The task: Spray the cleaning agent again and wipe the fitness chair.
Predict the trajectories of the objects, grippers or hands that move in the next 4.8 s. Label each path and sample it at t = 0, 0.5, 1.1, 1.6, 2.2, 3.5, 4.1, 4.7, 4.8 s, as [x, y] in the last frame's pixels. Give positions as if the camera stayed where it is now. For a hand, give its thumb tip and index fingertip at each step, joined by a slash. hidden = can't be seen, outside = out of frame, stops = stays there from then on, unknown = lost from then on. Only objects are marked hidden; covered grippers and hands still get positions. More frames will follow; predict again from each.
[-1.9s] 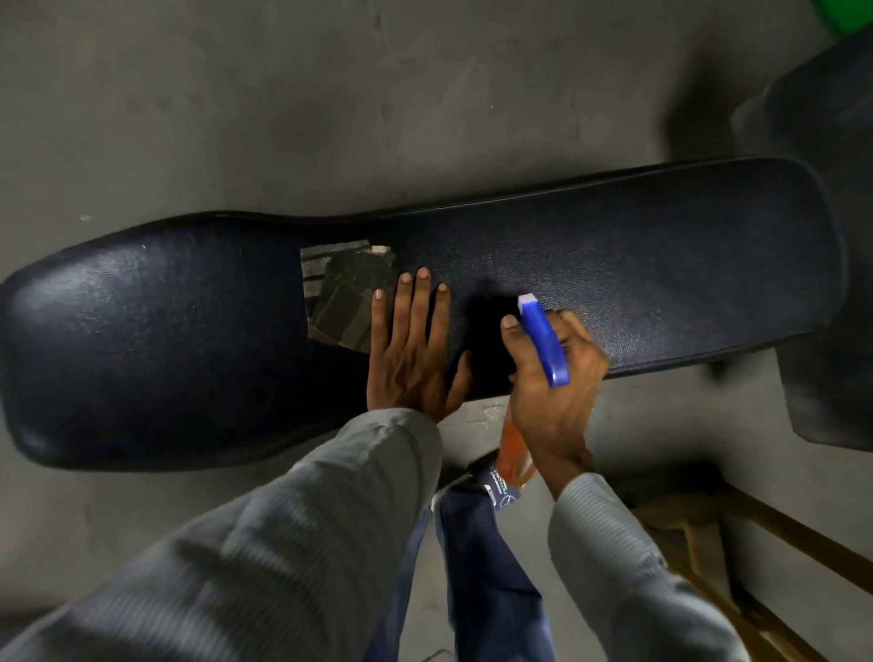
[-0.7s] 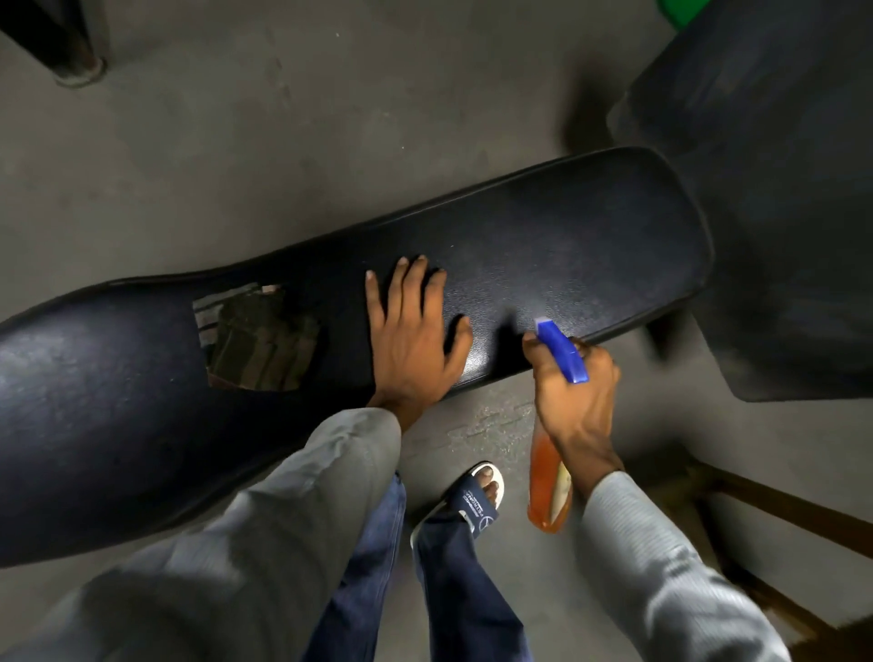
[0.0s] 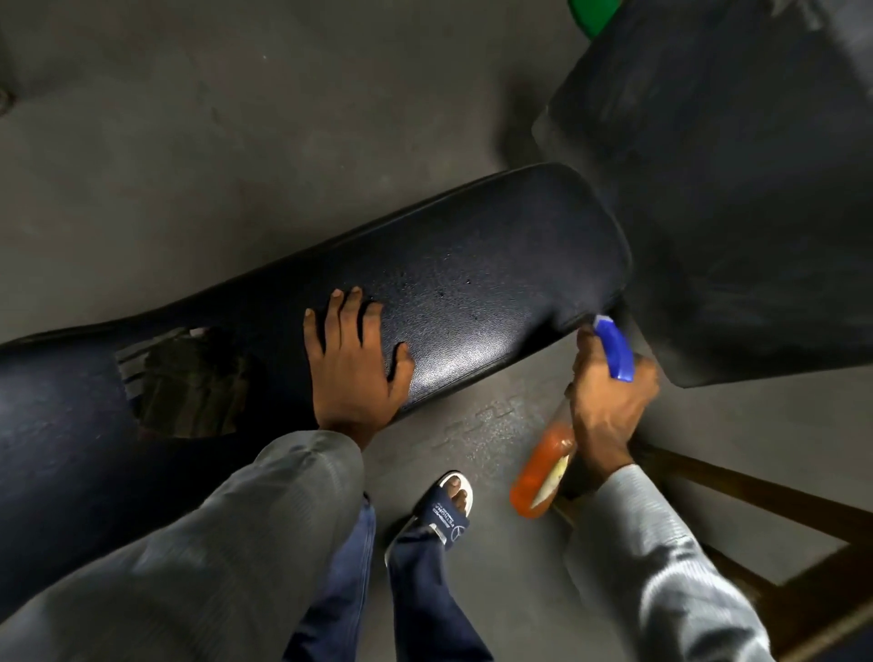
orange spray bottle with blue nozzle: [573, 416] [486, 476] [406, 523] [413, 516] [206, 494] outside stops
folded olive striped cloth: [184, 384] [184, 384] [184, 384] [184, 384] [184, 384] [184, 384] [162, 371] [219, 336] [280, 346]
left hand: [400, 342]/[370, 304] [400, 343]/[370, 303] [292, 389]/[277, 345] [291, 392]/[280, 351] [240, 567]/[209, 522] outside [162, 430]/[146, 395] [243, 340]/[194, 303] [304, 375]/[270, 323]
right hand: [588, 320]/[583, 360] [474, 397]/[479, 430] [370, 447]/[384, 484] [375, 433]/[394, 459] [101, 465]/[169, 493] outside [225, 386]/[205, 340] [380, 364]/[409, 320] [380, 363]/[409, 318]

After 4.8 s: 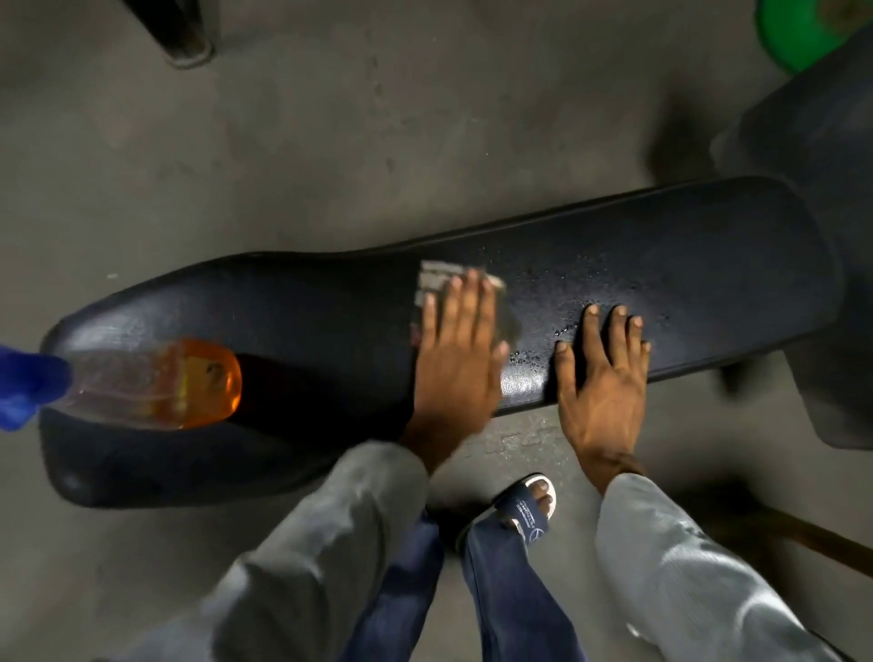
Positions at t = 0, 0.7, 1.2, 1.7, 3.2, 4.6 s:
folded olive striped cloth: [464, 307] [458, 301] [495, 267] [534, 249] [763, 234] [754, 266]
left hand: [498, 336]/[477, 281] [489, 324]/[470, 272] [532, 278]/[506, 230] [567, 263]/[547, 215] [783, 278]/[811, 225] [695, 230]/[705, 192]
right hand: [569, 341]/[602, 305] [595, 346]/[621, 307] [638, 333]/[685, 304] [665, 331]/[700, 302] [727, 313]/[813, 290] [729, 262]/[763, 232]

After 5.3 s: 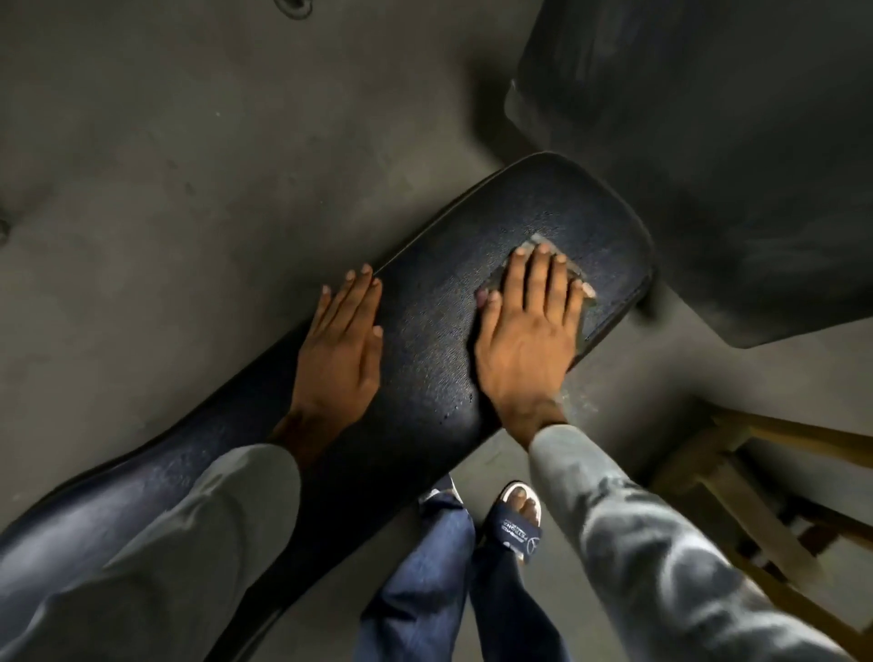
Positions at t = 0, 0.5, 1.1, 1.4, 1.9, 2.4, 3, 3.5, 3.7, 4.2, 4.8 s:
folded olive striped cloth: [537, 284] [480, 308] [381, 403] [389, 370] [340, 406] [335, 453] [293, 451] [266, 413] [219, 441] [346, 473] [291, 476]
left hand: [370, 322]/[369, 276] [365, 332]/[363, 287] [294, 406]/[271, 369] [279, 415]/[245, 380] [245, 475]/[208, 440] [207, 525]/[158, 500] [210, 528]/[163, 500] [209, 529]/[166, 498] [206, 532]/[171, 499] [208, 548]/[185, 518] [158, 637]/[168, 627]
right hand: [499, 289]/[534, 246] [444, 323]/[470, 273] [352, 447]/[343, 390] [364, 404]/[361, 351] [328, 443]/[308, 393] [329, 493]/[303, 441] [291, 491]/[264, 440] [263, 452]/[237, 404] [200, 486]/[186, 435] [319, 501]/[331, 439] [272, 526]/[262, 460]

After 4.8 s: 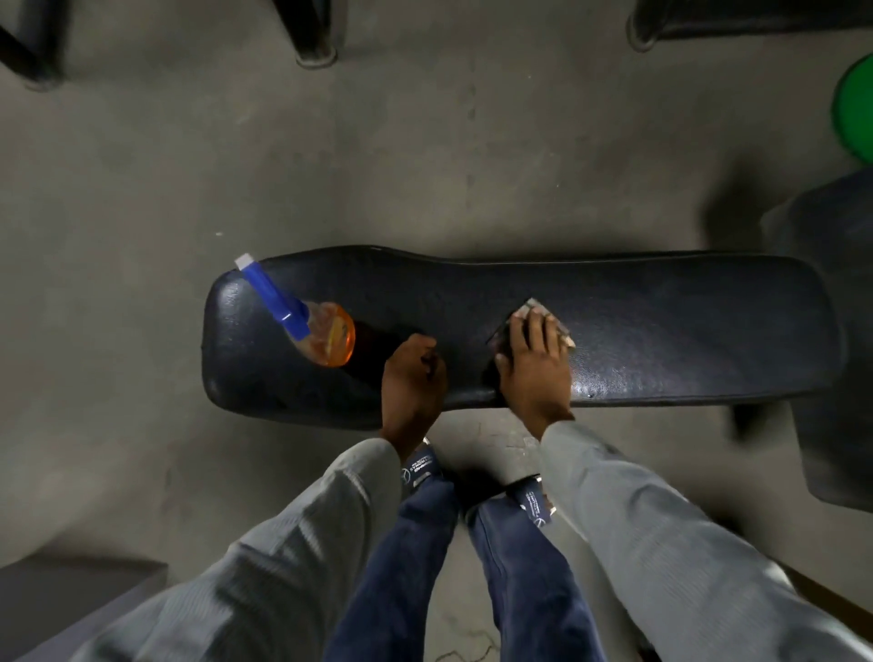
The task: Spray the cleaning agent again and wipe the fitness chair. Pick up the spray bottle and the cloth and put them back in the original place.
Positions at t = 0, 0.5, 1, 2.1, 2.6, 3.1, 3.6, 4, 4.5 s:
orange spray bottle with blue nozzle: [306, 321] [306, 321] [306, 321] [313, 321] [350, 281] [582, 255] outside outside outside
folded olive striped cloth: [532, 334] [509, 353] [495, 345] [454, 342] [505, 304] [735, 339] outside outside outside
left hand: [428, 360]/[438, 358] [408, 375]/[402, 383] [365, 348]/[289, 362] [314, 310]/[308, 329] [360, 305]/[332, 305] [656, 308]/[574, 296] outside outside outside
right hand: [500, 354]/[518, 314] [503, 371]/[559, 381] [486, 362]/[519, 364] [445, 341]/[458, 339] [493, 320]/[507, 308] [725, 362]/[723, 342] outside outside outside

